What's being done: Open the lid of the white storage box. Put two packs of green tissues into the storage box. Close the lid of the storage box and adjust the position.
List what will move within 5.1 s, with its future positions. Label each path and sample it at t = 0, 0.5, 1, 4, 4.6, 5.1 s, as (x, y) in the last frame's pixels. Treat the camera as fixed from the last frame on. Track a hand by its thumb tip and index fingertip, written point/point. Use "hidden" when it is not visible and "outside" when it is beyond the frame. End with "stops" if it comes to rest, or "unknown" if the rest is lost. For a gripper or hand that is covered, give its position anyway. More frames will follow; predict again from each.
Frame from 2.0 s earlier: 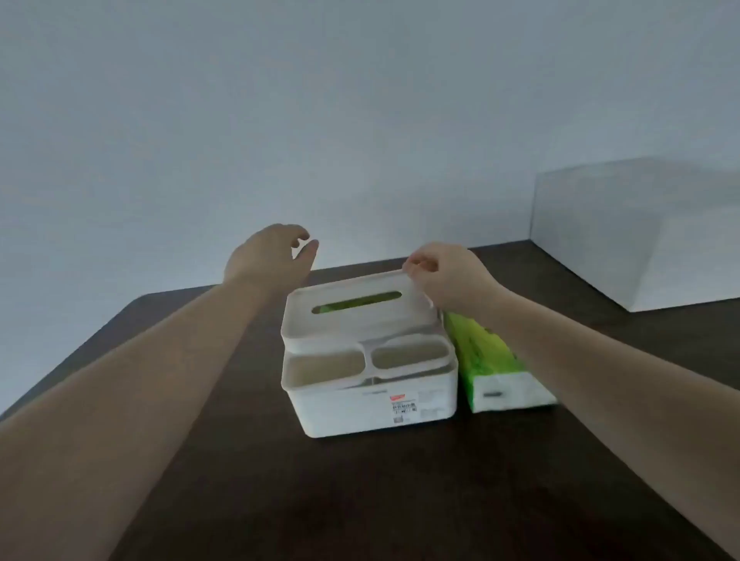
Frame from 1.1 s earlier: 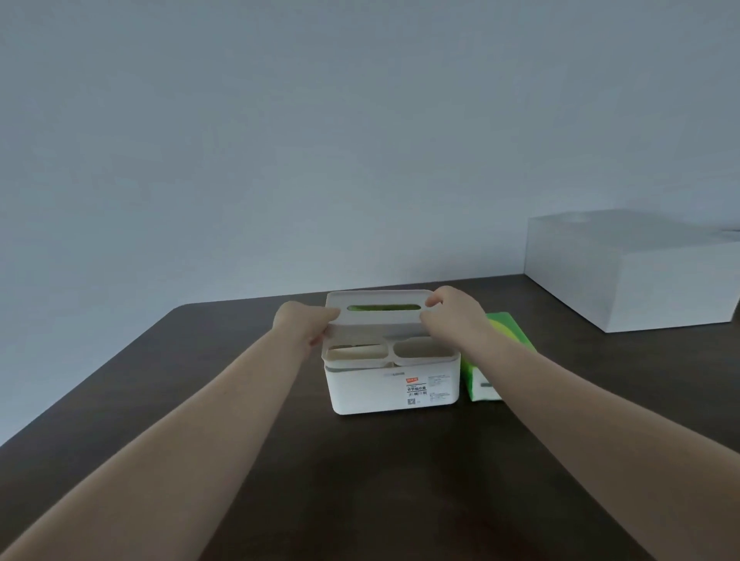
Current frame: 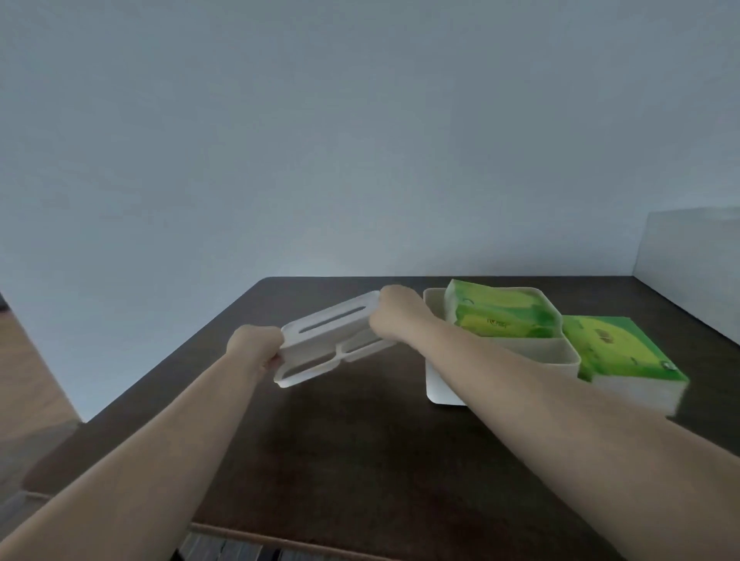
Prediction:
white slotted box lid: (335, 337) (342, 358) (372, 362) (372, 362) (339, 360) (329, 353)
left hand: (273, 345)/(281, 346) (285, 356)/(289, 358) (381, 322)/(387, 323) (333, 331)/(334, 330) (297, 374)/(295, 377) (279, 382)/(285, 382)
right hand: (386, 315)/(383, 321) (378, 340)/(374, 345) (493, 299)/(494, 318) (461, 303)/(450, 300) (402, 355)/(394, 346) (394, 351)/(384, 325)

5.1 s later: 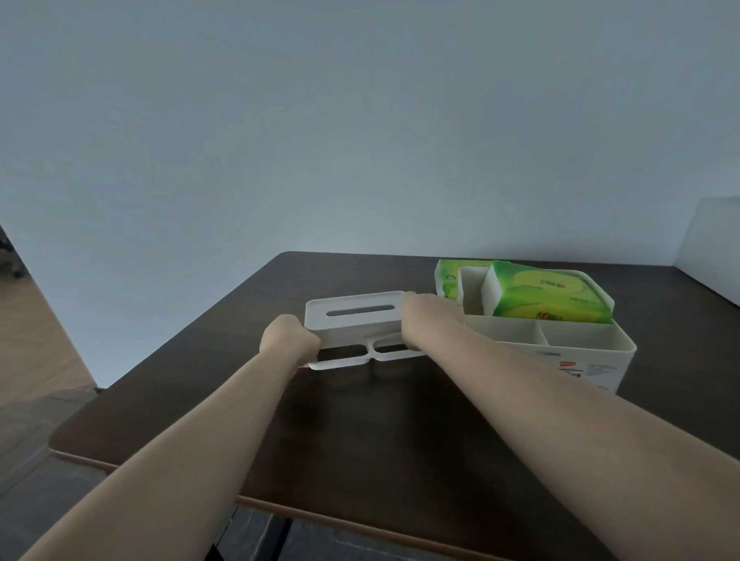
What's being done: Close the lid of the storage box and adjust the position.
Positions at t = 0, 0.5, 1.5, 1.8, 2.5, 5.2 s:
white slotted box lid: (363, 327) (414, 278) (540, 301) (534, 299) (534, 300) (622, 278)
white storage box: (543, 341) (543, 341) (543, 341) (543, 341) (543, 341) (638, 322)
green tissue pack: (548, 295) (548, 295) (548, 295) (548, 295) (548, 295) (659, 261)
left hand: (304, 355)/(310, 356) (352, 311)/(355, 309) (472, 273)/(465, 314) (462, 274)/(452, 302) (451, 285)/(460, 301) (546, 301)/(552, 313)
right hand: (426, 330)/(414, 303) (485, 277)/(466, 246) (627, 326)/(599, 280) (581, 298)/(589, 304) (569, 290)/(581, 277) (716, 311)/(710, 323)

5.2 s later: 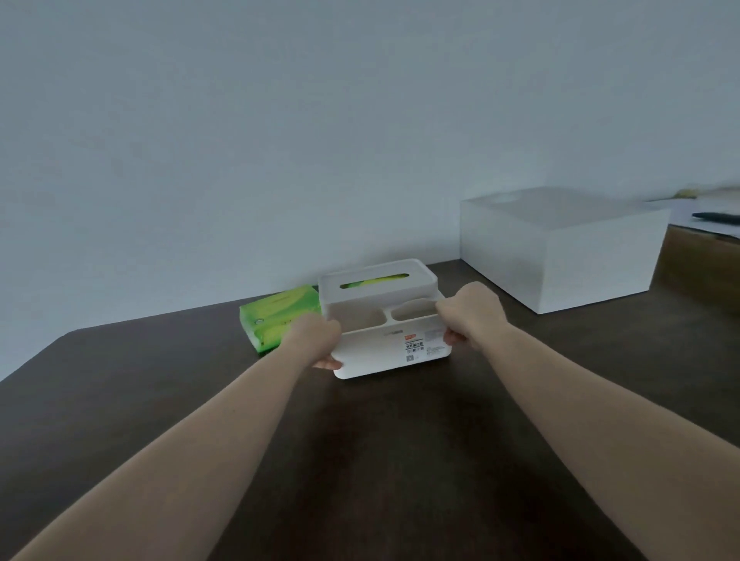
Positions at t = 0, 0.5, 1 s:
white slotted box lid: (379, 294) (417, 264) (444, 242)
white storage box: (387, 337) (423, 298) (448, 271)
green tissue pack: (376, 281) (413, 254) (439, 235)

